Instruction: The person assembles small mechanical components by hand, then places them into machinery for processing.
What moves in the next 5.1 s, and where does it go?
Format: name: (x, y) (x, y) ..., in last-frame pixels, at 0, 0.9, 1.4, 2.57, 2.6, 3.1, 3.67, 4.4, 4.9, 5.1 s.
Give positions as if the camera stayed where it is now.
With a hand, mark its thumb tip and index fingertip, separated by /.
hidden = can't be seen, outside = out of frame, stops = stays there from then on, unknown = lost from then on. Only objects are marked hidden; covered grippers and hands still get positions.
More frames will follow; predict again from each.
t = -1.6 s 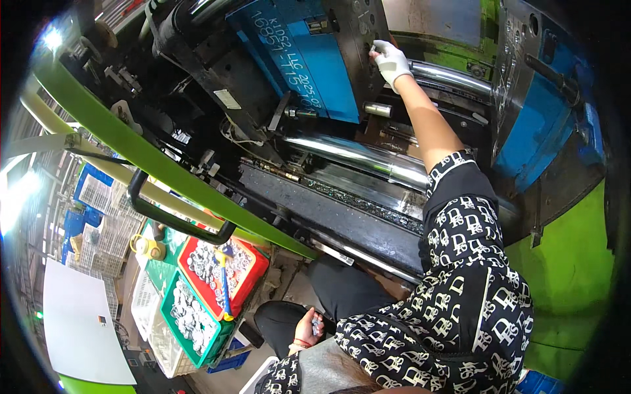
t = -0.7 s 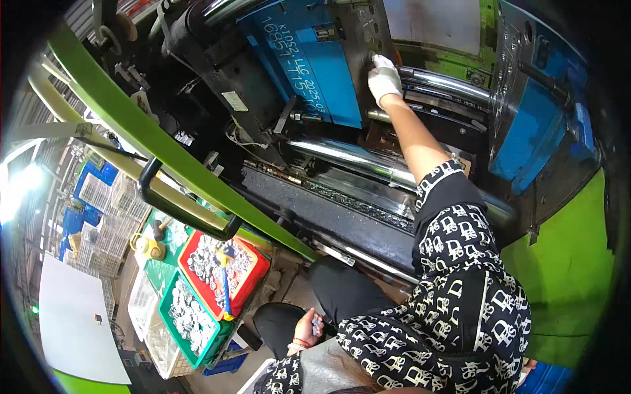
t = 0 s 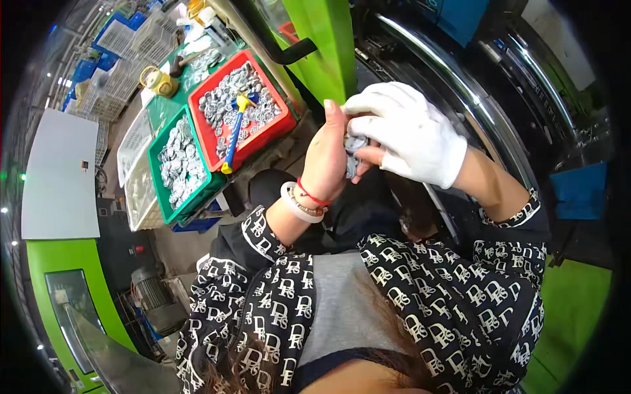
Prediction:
handful of small grey round parts: (352, 161) (358, 157) hidden hidden hidden hidden (307, 154) (305, 172) (313, 170) hidden
small grey round part: (355, 142) (377, 109) (525, 20) (513, 7) (513, 7) hidden hidden hidden hidden hidden
small grey round part: hidden hidden hidden hidden hidden hidden (310, 131) (320, 122) (329, 114) (416, 36)
left hand: (328, 100)/(377, 121) (360, 109)/(373, 128) (321, 75)/(316, 79) (316, 81)/(310, 85) (315, 81)/(309, 85) (328, 82)/(317, 85) (277, 111)/(300, 98) (293, 117)/(321, 134) (316, 114)/(334, 133) (327, 98)/(337, 107)
right hand: (371, 149)/(360, 127) (390, 129)/(371, 97) (518, 17)/(524, 14) (512, 10)/(517, 7) (511, 10)/(517, 7) (527, 24)/(534, 17) (323, 140)/(314, 119) (331, 125)/(322, 102) (333, 132)/(328, 94) (424, 48)/(421, 21)

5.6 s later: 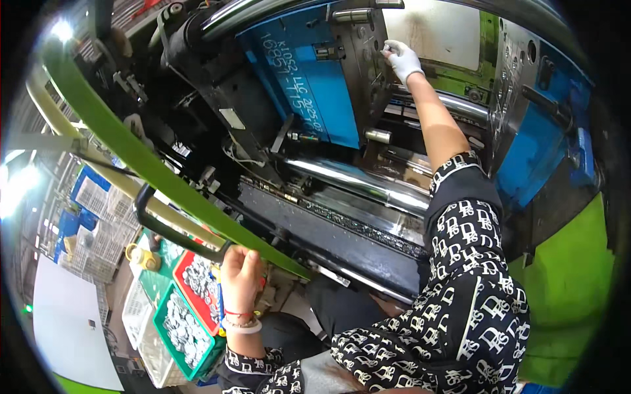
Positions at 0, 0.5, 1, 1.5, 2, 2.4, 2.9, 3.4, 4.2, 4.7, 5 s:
small grey round part: (386, 48) (381, 47) (373, 47) hidden hidden hidden hidden hidden hidden hidden hidden
small grey round part: hidden hidden hidden hidden hidden (272, 269) (285, 272) (389, 41) (372, 25) stops
left hand: (251, 250)/(253, 253) (248, 251)/(249, 255) (248, 253)/(251, 255) (260, 256)/(284, 271) (264, 261)/(287, 257) (264, 270)/(282, 267) (273, 269)/(289, 272) (252, 248)/(248, 255) (246, 254)/(244, 260) stops
right hand: (382, 52)/(384, 44) (378, 50)/(379, 40) (374, 51)/(376, 42) (288, 213)/(276, 201) (291, 287)/(285, 279) (274, 266)/(269, 259) (292, 287)/(279, 262) (382, 43)/(387, 36) (371, 28)/(373, 21) stops

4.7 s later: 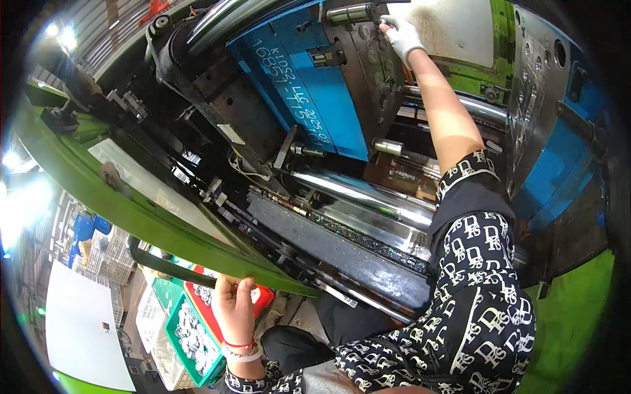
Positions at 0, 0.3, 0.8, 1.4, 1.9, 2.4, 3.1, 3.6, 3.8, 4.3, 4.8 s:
larger grey disc with holes: hidden hidden hidden hidden hidden hidden hidden hidden (190, 326) (247, 335) (262, 326)
larger grey disc with holes: hidden hidden hidden hidden hidden hidden hidden hidden hidden (229, 342) (248, 337)
left hand: (248, 279)/(245, 283) (248, 279)/(245, 284) (248, 278)/(246, 283) (261, 282)/(260, 285) (221, 317)/(225, 318) (222, 312)/(221, 304) (202, 328)/(203, 328) (218, 335)/(217, 339) (192, 326)/(195, 327) (237, 338)/(242, 330) (256, 328)/(269, 335)
right hand: (381, 26)/(382, 18) (381, 26)/(381, 19) (378, 23)/(380, 16) (405, 36)/(408, 23) (430, 85)/(426, 62) (316, 147)/(302, 113) (361, 180)/(343, 156) (351, 207)/(333, 190) (321, 254)/(307, 238) (253, 335)/(256, 326) (266, 345)/(257, 306)

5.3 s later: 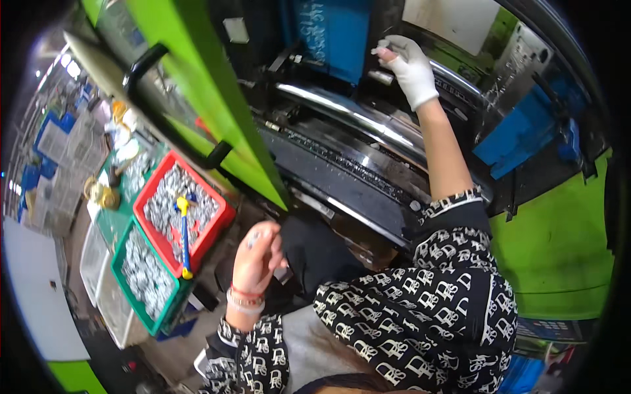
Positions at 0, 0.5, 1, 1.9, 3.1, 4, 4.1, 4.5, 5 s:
larger grey disc with holes: (258, 236) (231, 269) (229, 274) (267, 238) (289, 179) (393, 38) (392, 37) (390, 36) hidden
left hand: (265, 231)/(276, 228) (238, 261)/(244, 259) (237, 265)/(241, 263) (282, 238)/(275, 216) (259, 188)/(277, 186) (171, 132)/(175, 143) (170, 132)/(175, 143) (168, 130)/(177, 142) (169, 134)/(175, 137)
right hand: (382, 53)/(385, 44) (382, 47)/(387, 41) (380, 47)/(384, 39) (373, 43)/(371, 37) (301, 187)/(285, 158) (389, 40)/(395, 34) (389, 40)/(395, 34) (386, 38)/(390, 32) (391, 43)/(391, 39)

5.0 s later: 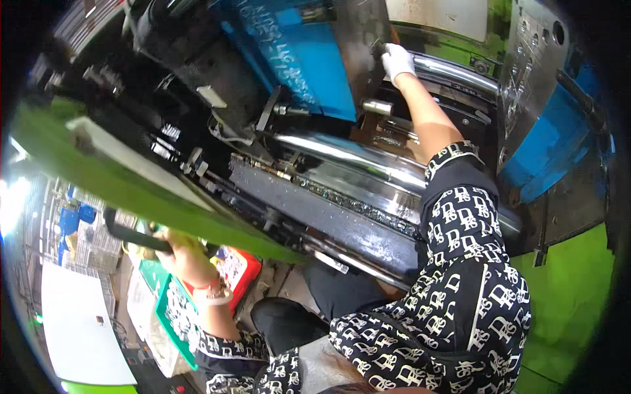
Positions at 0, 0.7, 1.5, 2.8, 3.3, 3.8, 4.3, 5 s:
blue and yellow mallet: (215, 281) (215, 281) (214, 287) (376, 39) (384, 49) (374, 66) (385, 72) (414, 75)
left hand: (169, 222)/(176, 222) (219, 322)/(235, 313) (269, 321)/(266, 315) (157, 212)/(166, 216) (158, 211)/(167, 222) (161, 211)/(167, 219) (160, 212)/(167, 221) (159, 211)/(168, 227)
right hand: (389, 55)/(388, 50) (375, 77)/(366, 69) (249, 330)/(240, 307) (386, 57)/(361, 77) (385, 63)/(357, 79) (375, 81)/(351, 98) (385, 89)/(360, 104) (405, 89)/(376, 96)

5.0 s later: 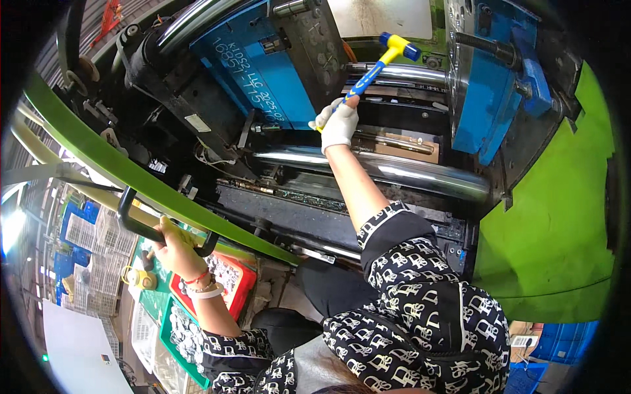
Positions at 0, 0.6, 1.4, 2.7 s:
blue and yellow mallet: (365, 82) (385, 100) (381, 91) (389, 41)
left hand: (163, 219)/(172, 233) (170, 212)/(177, 220) (166, 216)/(176, 229) (166, 221)/(172, 226)
right hand: (358, 95)/(335, 105) (363, 110)/(339, 116) (373, 105)/(348, 115) (380, 52)/(360, 62)

